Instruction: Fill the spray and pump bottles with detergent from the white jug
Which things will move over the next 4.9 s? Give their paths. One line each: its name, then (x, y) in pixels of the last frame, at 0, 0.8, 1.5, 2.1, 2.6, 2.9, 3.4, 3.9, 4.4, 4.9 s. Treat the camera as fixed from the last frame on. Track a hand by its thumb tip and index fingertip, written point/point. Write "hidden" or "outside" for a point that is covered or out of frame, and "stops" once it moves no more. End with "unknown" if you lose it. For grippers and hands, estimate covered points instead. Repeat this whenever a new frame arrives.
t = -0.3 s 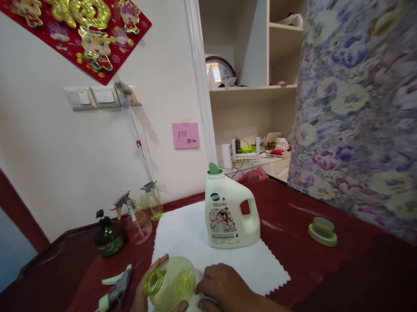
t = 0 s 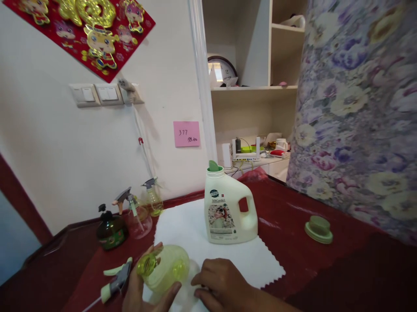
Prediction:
translucent yellow-green bottle: (165, 269) (186, 245) (188, 243) (179, 237) stops
white detergent jug: (228, 209) (228, 209) (230, 212) (247, 216) (235, 214) (231, 213) (230, 211) (229, 206) (227, 204) (224, 202)
left hand: (174, 274)/(155, 249) (191, 246)/(176, 228) (192, 252)/(180, 229) (183, 244)/(170, 225) (182, 248)/(172, 228) stops
right hand: (195, 297)/(191, 287) (240, 198)/(242, 199) (244, 195)/(246, 199) (260, 196)/(256, 195) (246, 192)/(241, 191) (241, 191)/(238, 191) (238, 188)/(236, 188) (234, 183)/(234, 183) (231, 181)/(232, 180) (228, 179)/(229, 178)

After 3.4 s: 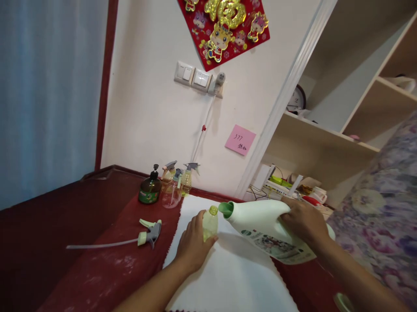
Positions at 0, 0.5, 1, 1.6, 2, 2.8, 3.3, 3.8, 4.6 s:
white detergent jug: (274, 229) (276, 224) (276, 221) (276, 218) (277, 216) stops
right hand: (285, 212)/(281, 211) (284, 205)/(282, 205) (283, 201)/(281, 201) (283, 198)/(281, 198) (283, 196)/(279, 194) stops

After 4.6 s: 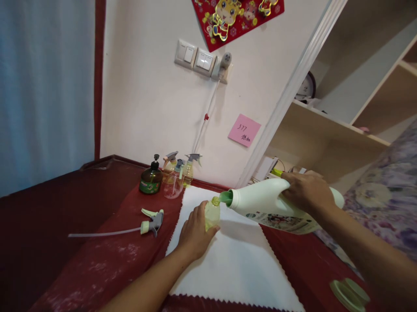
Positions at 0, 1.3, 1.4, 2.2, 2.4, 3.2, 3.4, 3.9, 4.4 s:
white detergent jug: (281, 205) (281, 205) (281, 205) (281, 205) (281, 205) (281, 204) (277, 208) (270, 206) (242, 192)
left hand: (214, 226)/(206, 203) (214, 226)/(207, 203) (214, 226)/(207, 203) (214, 226)/(207, 204) (214, 226)/(207, 204) (215, 226)/(208, 203) (215, 225)/(207, 203) (213, 221)/(204, 200) (215, 217)/(203, 198)
right hand: (285, 185)/(283, 185) (285, 186)/(283, 183) (286, 186)/(283, 184) (285, 185)/(283, 185) (285, 185)/(284, 185) (286, 185)/(284, 186) (284, 189)/(283, 189) (286, 191)/(283, 192) (260, 187)/(261, 190)

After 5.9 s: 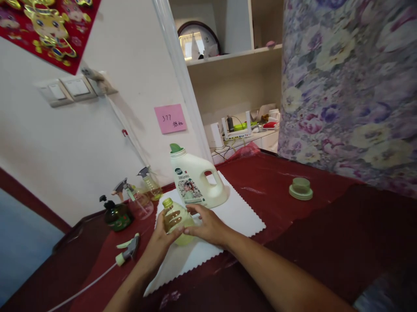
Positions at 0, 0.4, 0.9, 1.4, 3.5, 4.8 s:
gray and green spray head with tube: (129, 250) (129, 250) (127, 253) (124, 251) (167, 199) (181, 202)
translucent yellow-green bottle: (178, 222) (185, 225) (188, 225) (188, 227) hidden (185, 238)
left hand: (182, 220)/(172, 206) (191, 231)/(178, 208) (122, 260)/(130, 251) (119, 258)/(125, 247) (171, 204)/(168, 195) (178, 209)/(178, 200)
right hand: (183, 234)/(184, 207) (182, 248)/(183, 211) (185, 244)/(188, 208) (187, 245)/(188, 210) unknown

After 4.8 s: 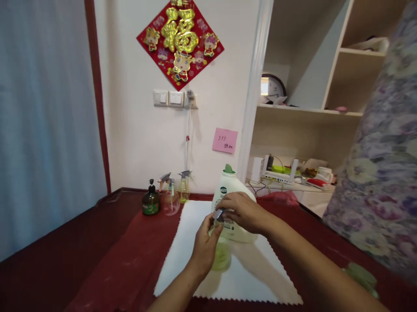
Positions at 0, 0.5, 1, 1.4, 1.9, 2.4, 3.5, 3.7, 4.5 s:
left hand: (222, 222)/(220, 213) (229, 226)/(218, 218) (224, 223)/(224, 221) (226, 225)/(220, 221) (228, 227)/(221, 217) (224, 223)/(224, 220) (227, 225)/(222, 222) (225, 224)/(225, 220) (223, 222)/(225, 221)
right hand: (224, 216)/(214, 212) (223, 217)/(220, 219) (223, 217)/(223, 219) (225, 218)/(223, 220) (224, 218)/(221, 219) stops

